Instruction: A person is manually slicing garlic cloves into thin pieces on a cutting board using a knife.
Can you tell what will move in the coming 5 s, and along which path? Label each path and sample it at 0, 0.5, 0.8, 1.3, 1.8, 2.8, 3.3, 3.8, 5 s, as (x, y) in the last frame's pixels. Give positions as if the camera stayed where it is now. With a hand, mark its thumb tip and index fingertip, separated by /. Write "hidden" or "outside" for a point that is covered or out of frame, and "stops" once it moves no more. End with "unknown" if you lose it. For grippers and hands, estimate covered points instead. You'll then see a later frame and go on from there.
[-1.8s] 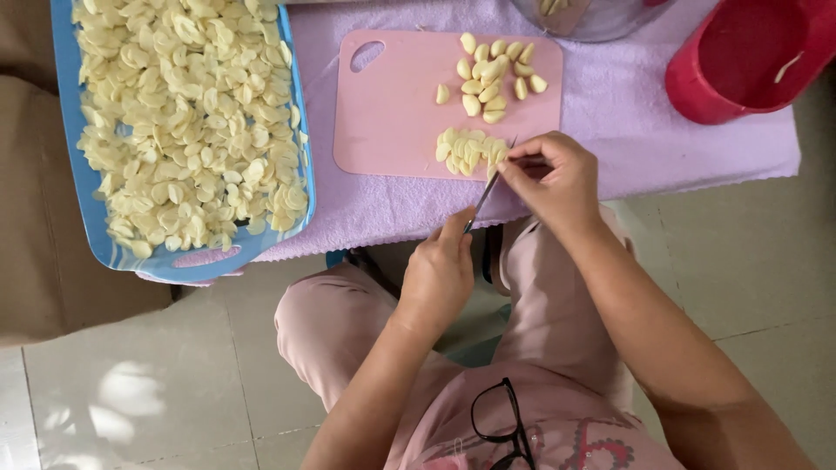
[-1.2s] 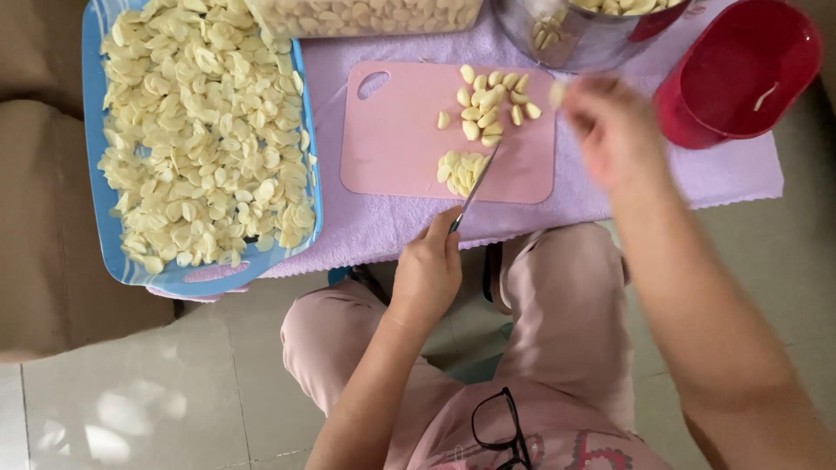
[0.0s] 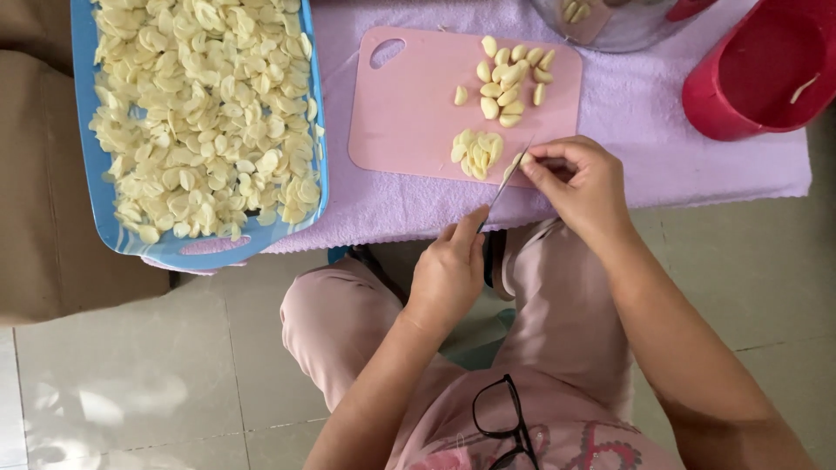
small paring knife: (495, 200) (499, 197) (500, 198) (505, 198) (507, 191) (509, 185) (507, 191) (509, 185) (496, 197)

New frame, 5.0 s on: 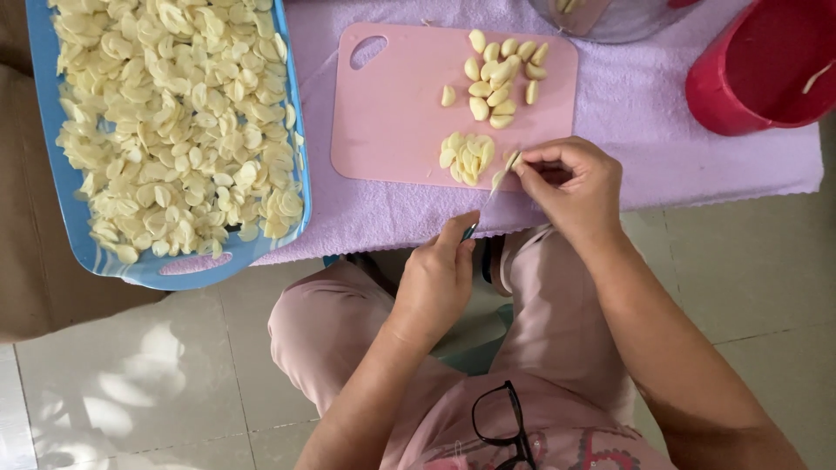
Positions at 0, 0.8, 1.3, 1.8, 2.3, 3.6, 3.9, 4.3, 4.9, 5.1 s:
small paring knife: (489, 202) (492, 202) (494, 202) (498, 196) (491, 199) (503, 190) (493, 199) stops
left hand: (468, 245)/(475, 217) (471, 248)/(480, 219) (474, 246)/(482, 217) (479, 241)/(487, 213) (474, 243)/(482, 217) (485, 236)/(493, 208) (474, 243)/(482, 216) (476, 246)/(484, 219) stops

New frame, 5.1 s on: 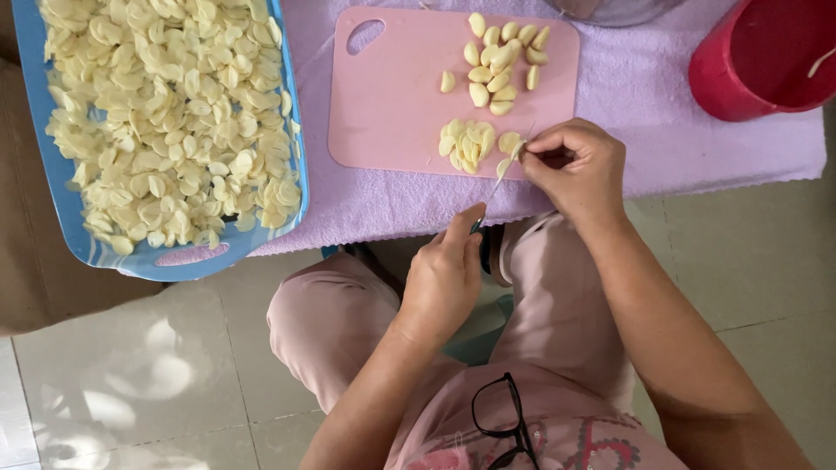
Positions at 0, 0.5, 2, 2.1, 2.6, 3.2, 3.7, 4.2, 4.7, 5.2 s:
small paring knife: (495, 189) (494, 189) (493, 181) (496, 188) (497, 191) (507, 169) (490, 184) (497, 188) (503, 179) (510, 166)
left hand: (475, 240)/(482, 209) (473, 244)/(483, 213) (466, 237)/(482, 204) (474, 238)/(485, 206) (477, 241)/(485, 211) (493, 216)/(499, 187) (471, 234)/(480, 208) (473, 243)/(483, 213) (480, 230)/(490, 202) (492, 213)/(499, 185)

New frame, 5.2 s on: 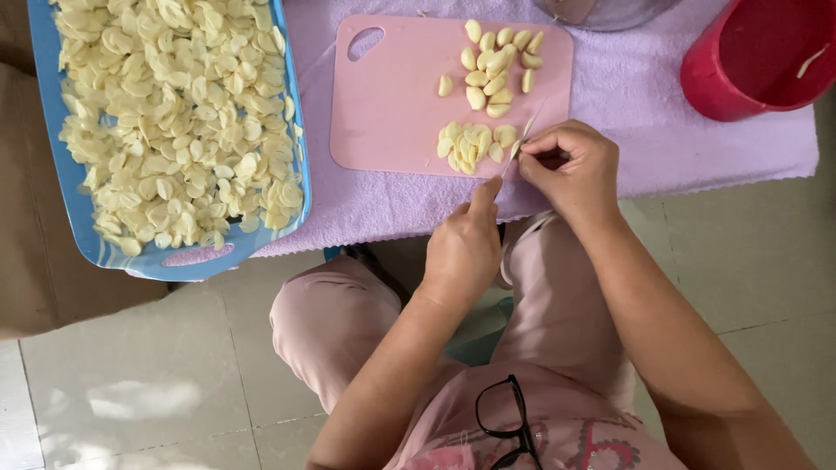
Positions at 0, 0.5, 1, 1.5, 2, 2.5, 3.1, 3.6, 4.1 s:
small paring knife: (507, 167) (494, 188) (489, 192) (486, 188) (495, 189) (501, 181) (499, 185) (510, 171) (476, 181)
left hand: (491, 213)/(497, 186) (474, 240)/(483, 213) (466, 242)/(476, 215) (464, 237)/(474, 209) (471, 242)/(480, 213) (481, 223)/(490, 198) (480, 227)/(490, 203) (488, 219)/(497, 193) (457, 228)/(465, 202)

